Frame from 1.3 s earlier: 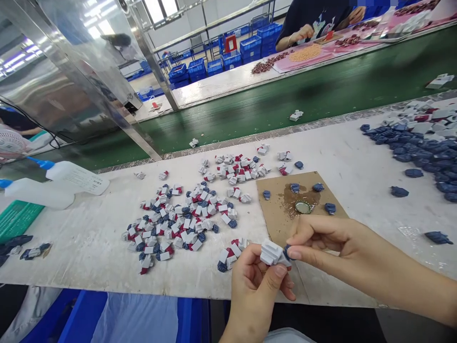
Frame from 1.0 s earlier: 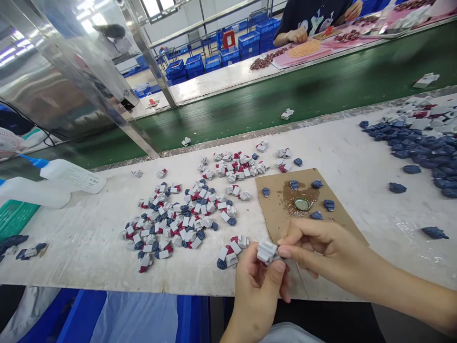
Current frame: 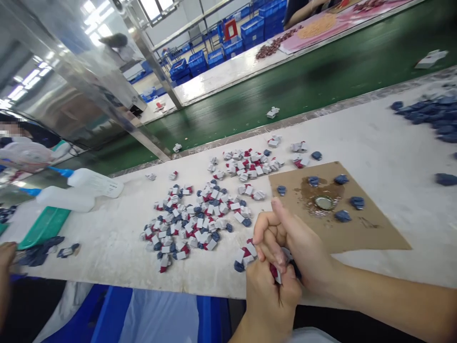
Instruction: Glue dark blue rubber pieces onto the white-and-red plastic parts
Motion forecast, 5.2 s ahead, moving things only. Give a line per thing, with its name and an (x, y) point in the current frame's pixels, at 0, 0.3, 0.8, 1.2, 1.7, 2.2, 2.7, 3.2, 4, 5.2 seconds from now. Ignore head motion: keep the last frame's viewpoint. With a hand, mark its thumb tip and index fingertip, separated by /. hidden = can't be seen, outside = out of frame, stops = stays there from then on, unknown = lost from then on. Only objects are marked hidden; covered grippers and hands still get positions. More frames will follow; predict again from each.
white-and-red plastic part: (278, 267) (232, 257) (235, 204) hidden hidden hidden hidden hidden hidden hidden
dark blue rubber piece: (295, 270) (246, 255) hidden hidden hidden hidden hidden hidden hidden hidden
white-and-red plastic part: (177, 148) (177, 148) (151, 157) (131, 164) (197, 234) (262, 236) (314, 256) (317, 260) (312, 259) (313, 259)
dark blue rubber piece: outside outside outside outside outside outside outside (432, 200) (334, 198) hidden
left hand: (284, 262)/(292, 281) (245, 253)/(245, 272) (161, 149)/(159, 148) (137, 162)/(134, 162) (198, 233)/(199, 223) (274, 240)/(259, 226) (340, 263)/(317, 260) (339, 266)/(322, 264) (327, 262)/(317, 263) (330, 263)/(318, 264)
right hand: (270, 198)/(259, 245) (217, 189)/(217, 233) (237, 171)/(231, 201) (226, 185)/(223, 212) unknown

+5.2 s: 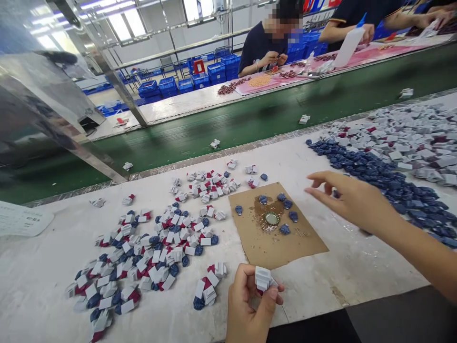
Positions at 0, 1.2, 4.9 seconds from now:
white-and-red plastic part: (264, 279) (241, 271) hidden
left hand: (275, 281)/(269, 283) (249, 271)/(248, 269) unknown
right hand: (308, 189)/(308, 181) (264, 218)/(278, 224) unknown

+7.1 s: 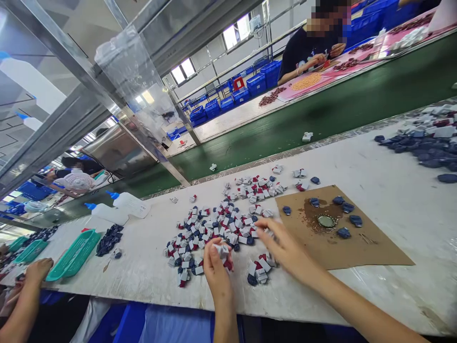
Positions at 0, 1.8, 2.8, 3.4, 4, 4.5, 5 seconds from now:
white-and-red plastic part: (222, 252) (216, 178) (227, 221) (293, 253) (282, 261) (272, 253) (279, 253)
dark blue rubber piece: hidden hidden hidden (373, 190) (329, 222) (324, 220) (297, 253)
left hand: (213, 245)/(222, 246) (222, 177)/(217, 177) (214, 214)/(225, 214) (288, 254)/(281, 238) (279, 254)/(284, 252) (263, 245)/(265, 247) (273, 253)/(277, 253)
right hand: (263, 231)/(254, 233) (317, 194)/(302, 191) (358, 194)/(355, 195) (354, 194)/(354, 200) (331, 218)/(325, 222) (325, 218)/(323, 223) (295, 254)/(295, 253)

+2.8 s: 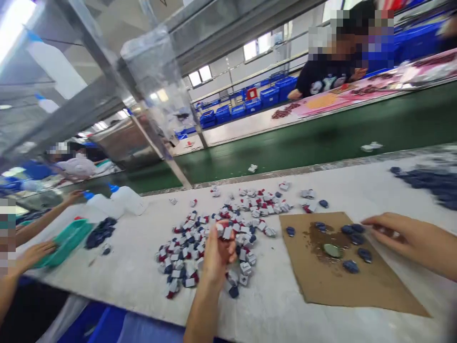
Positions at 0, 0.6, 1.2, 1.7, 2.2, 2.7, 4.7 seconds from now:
white-and-red plastic part: (225, 232) (290, 277) (279, 286) (269, 275) (277, 277) (283, 292) (265, 263)
dark blue rubber piece: hidden (381, 223) (332, 250) (327, 247) (298, 282) (298, 295) (273, 272)
white-and-red plastic part: (253, 169) (253, 169) (253, 169) (253, 169) (253, 169) (253, 169) (154, 223)
left hand: (213, 224)/(224, 224) (287, 280)/(280, 259) (278, 279)/(282, 276) (261, 266)/(262, 267) (273, 278)/(275, 277) (285, 295)/(286, 293) (160, 220)/(159, 216)
right hand: (365, 225)/(361, 225) (361, 224)/(360, 230) (335, 247)/(328, 249) (329, 245)/(326, 250) (297, 284)/(297, 282) (291, 301)/(298, 308) (373, 267)/(358, 251)

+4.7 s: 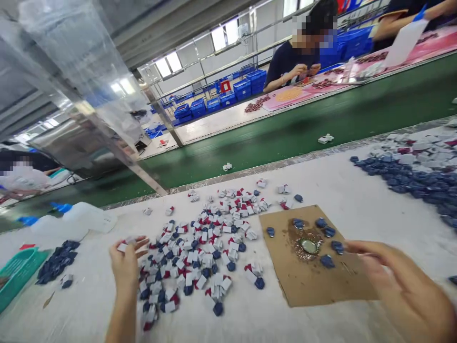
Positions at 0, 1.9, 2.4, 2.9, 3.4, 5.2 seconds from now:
white-and-red plastic part: (126, 245) (247, 334) (252, 305) (251, 307) (247, 311) (247, 324)
dark blue rubber piece: hidden outside (432, 280) (352, 271) (295, 266) (248, 334)
left hand: (132, 241)/(130, 237) (245, 325)/(245, 310) (251, 301)/(249, 283) (247, 311)/(246, 293) (248, 315)/(250, 311) (238, 342)/(242, 336)
right hand: (352, 266)/(337, 249) (387, 322)/(355, 299) (436, 282)/(407, 266) (351, 279)/(347, 269) (306, 270)/(296, 267) (249, 324)/(271, 335)

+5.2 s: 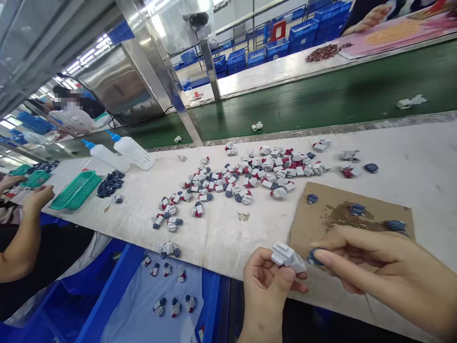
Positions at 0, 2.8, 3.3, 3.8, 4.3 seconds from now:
white-and-red plastic part: (178, 139) hidden (147, 101) (221, 147) (235, 155)
left hand: (295, 262)/(289, 262) (200, 127)/(199, 126) (154, 117)/(154, 120) (221, 153)/(220, 159) (232, 168)/(223, 167)

